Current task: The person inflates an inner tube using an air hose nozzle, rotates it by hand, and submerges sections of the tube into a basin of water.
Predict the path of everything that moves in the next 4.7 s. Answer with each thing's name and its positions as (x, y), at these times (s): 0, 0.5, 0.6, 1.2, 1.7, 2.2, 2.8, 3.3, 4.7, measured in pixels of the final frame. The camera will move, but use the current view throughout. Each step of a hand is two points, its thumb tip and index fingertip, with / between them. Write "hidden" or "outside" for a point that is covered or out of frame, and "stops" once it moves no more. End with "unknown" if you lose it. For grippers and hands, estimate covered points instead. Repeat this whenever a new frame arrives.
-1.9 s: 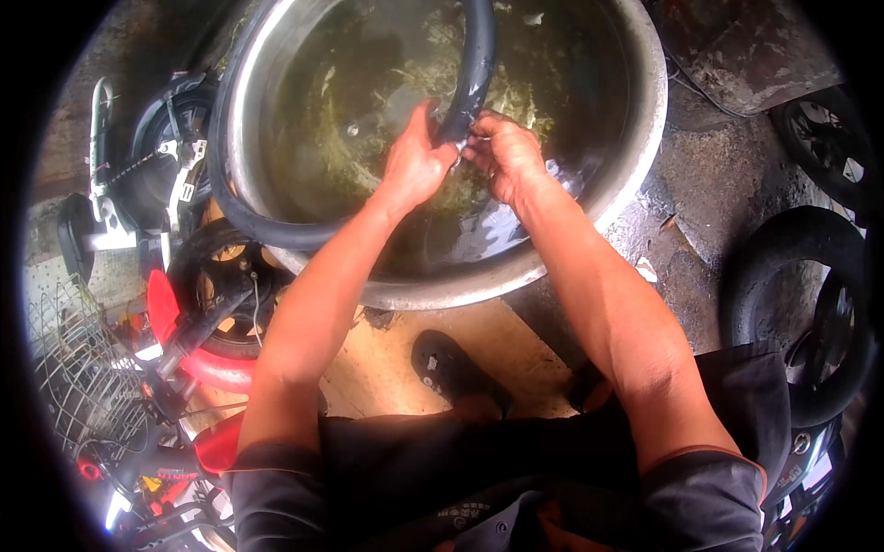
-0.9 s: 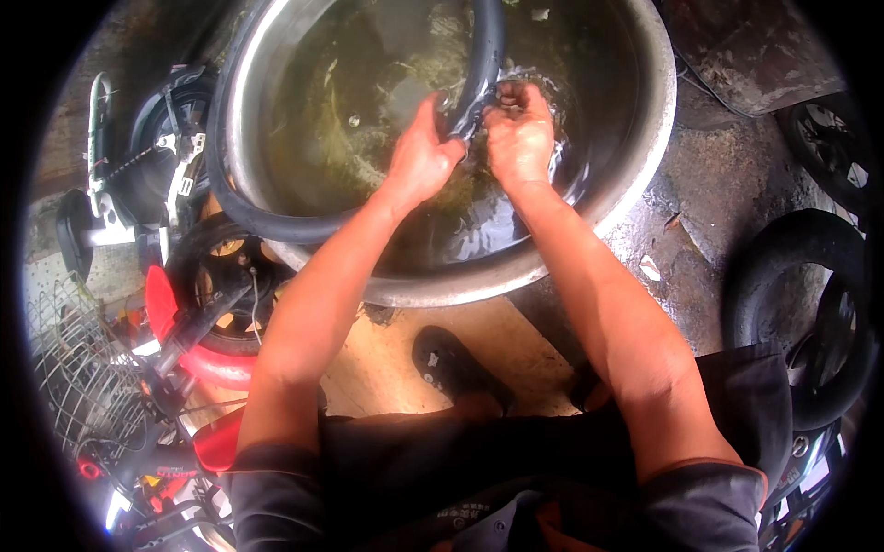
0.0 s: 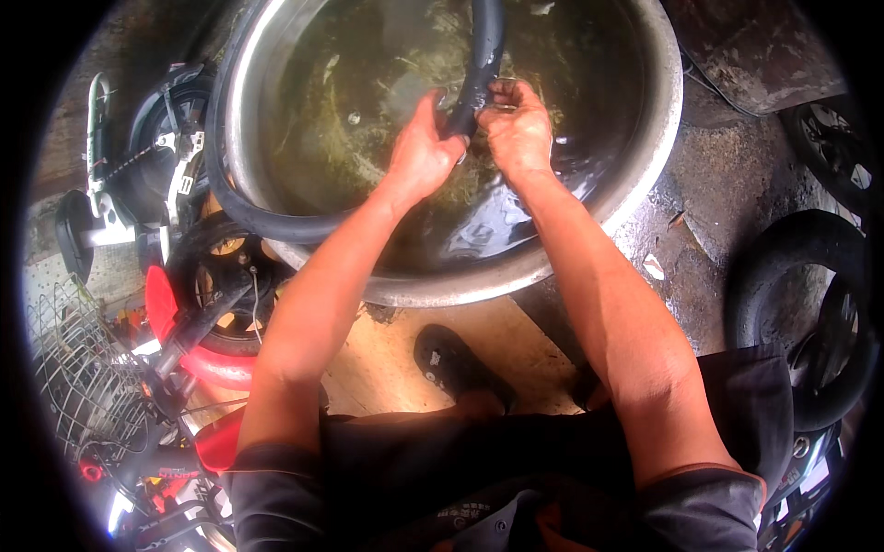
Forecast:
black rubber inner tube: (482, 72) (483, 69) (483, 69) (482, 69) (484, 70) (493, 50) (503, 39) (496, 37) (494, 51)
left hand: (459, 138)/(436, 92) (459, 138)/(437, 93) (459, 139)/(436, 93) (458, 139)/(435, 92) (461, 138)/(436, 90) (471, 144)/(443, 93) (481, 133)/(460, 87) (478, 153)/(476, 106) (455, 163)/(458, 115)
right hand: (481, 115)/(489, 88) (482, 112)/(490, 88) (481, 113)/(489, 88) (484, 114)/(491, 89) (483, 113)/(491, 88) (523, 87)/(525, 79) (530, 44)/(525, 52) (507, 44)/(502, 56) (494, 61)/(489, 72)

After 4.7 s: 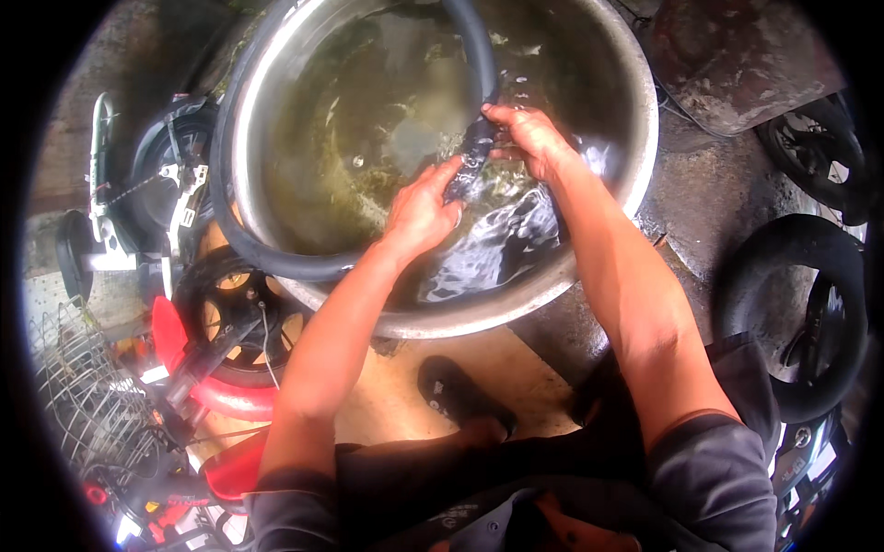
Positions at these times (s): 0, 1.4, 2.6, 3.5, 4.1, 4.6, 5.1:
black rubber inner tube: (488, 99) (489, 92) (517, 163) hidden hidden hidden hidden
left hand: (453, 203)/(454, 158) (451, 215)/(455, 164) (311, 536)/(311, 518) unknown

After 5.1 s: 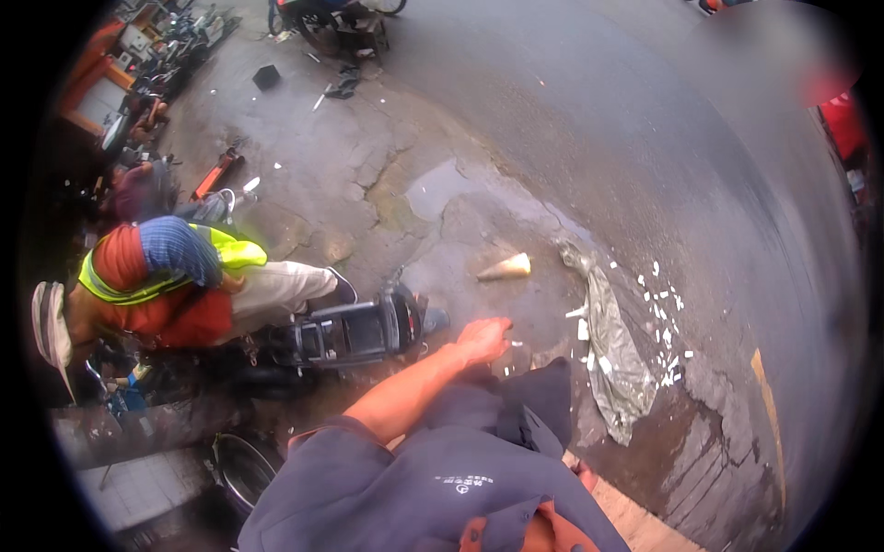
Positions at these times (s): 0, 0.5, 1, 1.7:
left hand: (506, 343)/(507, 327) (467, 263)/(455, 257) (399, 228)/(389, 233) (356, 173)/(355, 183)
right hand: (583, 459)/(578, 461) (673, 324)/(669, 331) (572, 163)/(574, 165) (477, 70)/(479, 72)

